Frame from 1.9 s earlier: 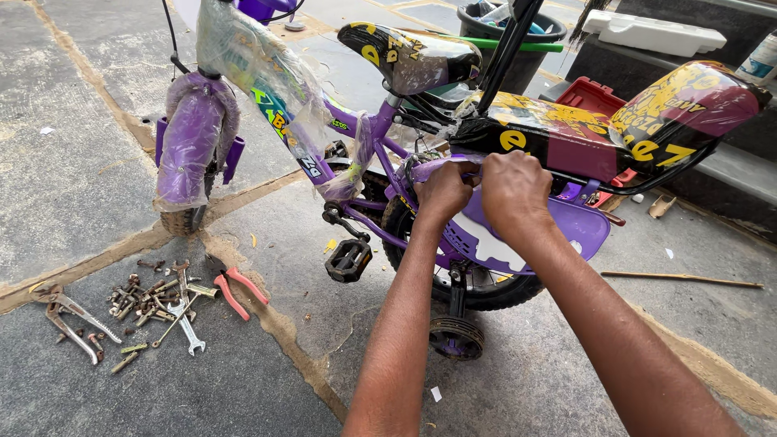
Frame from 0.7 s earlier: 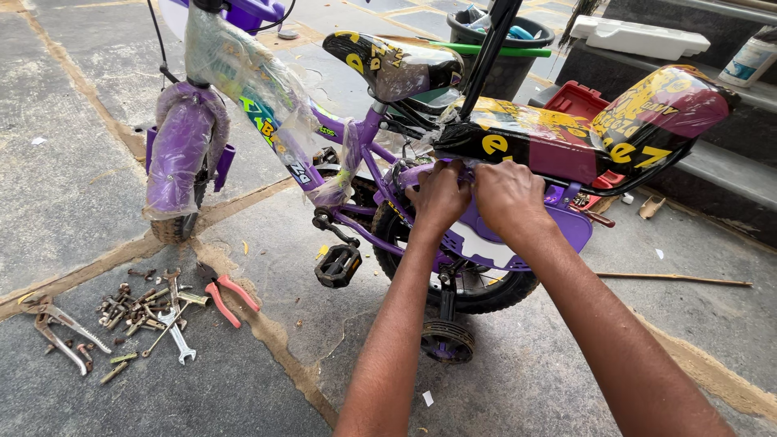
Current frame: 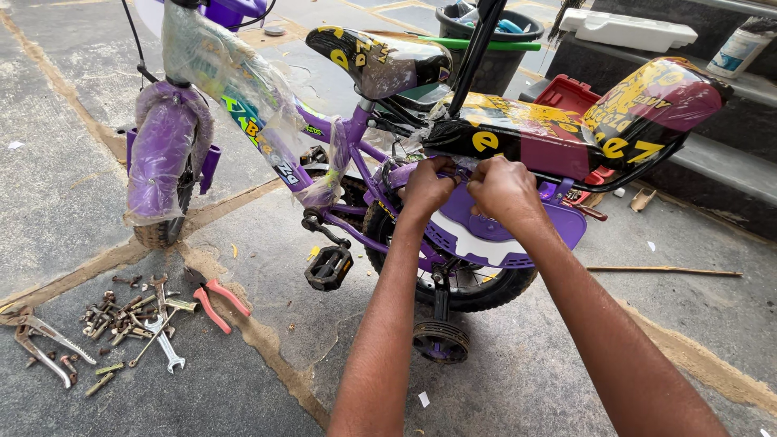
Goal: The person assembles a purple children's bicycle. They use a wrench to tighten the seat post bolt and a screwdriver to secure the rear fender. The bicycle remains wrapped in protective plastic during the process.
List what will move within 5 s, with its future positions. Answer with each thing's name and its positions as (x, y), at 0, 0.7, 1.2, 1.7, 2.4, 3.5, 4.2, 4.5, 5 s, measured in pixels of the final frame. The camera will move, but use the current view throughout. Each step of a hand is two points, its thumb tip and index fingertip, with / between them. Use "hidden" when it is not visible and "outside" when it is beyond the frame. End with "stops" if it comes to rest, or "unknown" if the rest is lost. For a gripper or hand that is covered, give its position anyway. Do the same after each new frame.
yellow-handled screwdriver: (471, 177) (475, 183) (472, 182) (469, 181) (477, 196) hidden (479, 190) (488, 196) (580, 196)
left hand: (456, 180)/(450, 163) (457, 182)/(452, 165) (458, 182)/(452, 165) (459, 181)/(451, 163) (458, 181)/(452, 165) (453, 182)/(450, 165) (455, 181)/(448, 165) (461, 182)/(454, 165) (477, 193)/(474, 171)
right hand: (471, 184)/(476, 184) (476, 190)/(479, 183) (494, 196)/(489, 191) (488, 197)/(488, 197) (484, 206)/(483, 196) (470, 194)/(471, 185) (473, 188)/(479, 192) (484, 195)/(491, 193) (580, 201)/(580, 197)

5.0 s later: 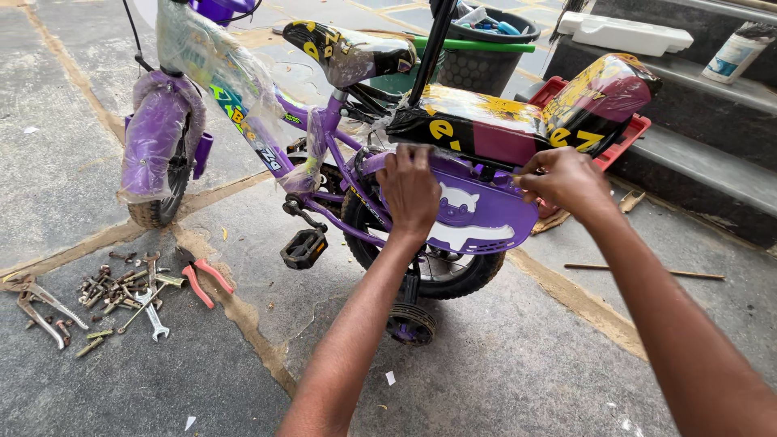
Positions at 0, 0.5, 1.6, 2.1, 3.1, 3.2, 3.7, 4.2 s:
yellow-handled screwdriver: (521, 180) (533, 192) (531, 191) (529, 192) hidden hidden (521, 198) (517, 202)
left hand: (429, 175)/(426, 154) (500, 196)/(508, 180) (501, 196)/(502, 182) (501, 195)/(503, 182) (509, 189)/(504, 180) stops
right hand: (520, 184)/(523, 181) (536, 204)/(540, 194) (533, 200)/(550, 206) (540, 198)/(546, 203) (529, 199)/(530, 200) (537, 196)/(536, 195) (516, 201)/(523, 204) (515, 206)/(514, 207)

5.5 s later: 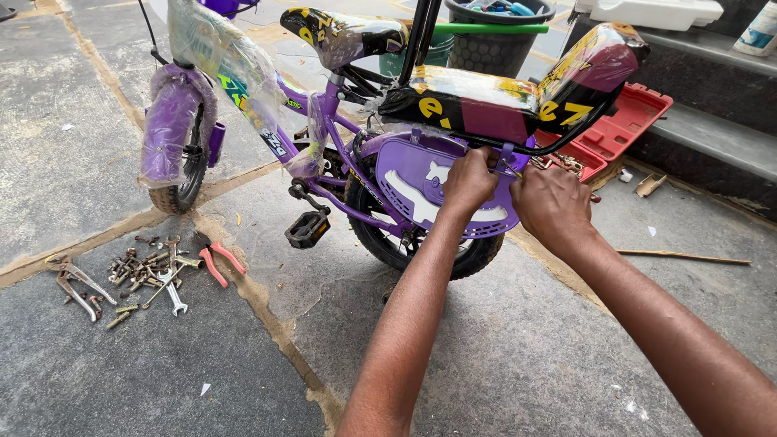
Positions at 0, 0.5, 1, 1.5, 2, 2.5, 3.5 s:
yellow-handled screwdriver: (518, 176) (527, 183) (527, 180) (527, 176) (526, 181) (523, 188) (518, 203)
right hand: (518, 183)/(535, 198) (525, 175)/(525, 180) (517, 176)/(525, 186) (529, 182)/(524, 175) (527, 181)/(527, 190) (519, 181)/(522, 184) (512, 180)/(508, 185)

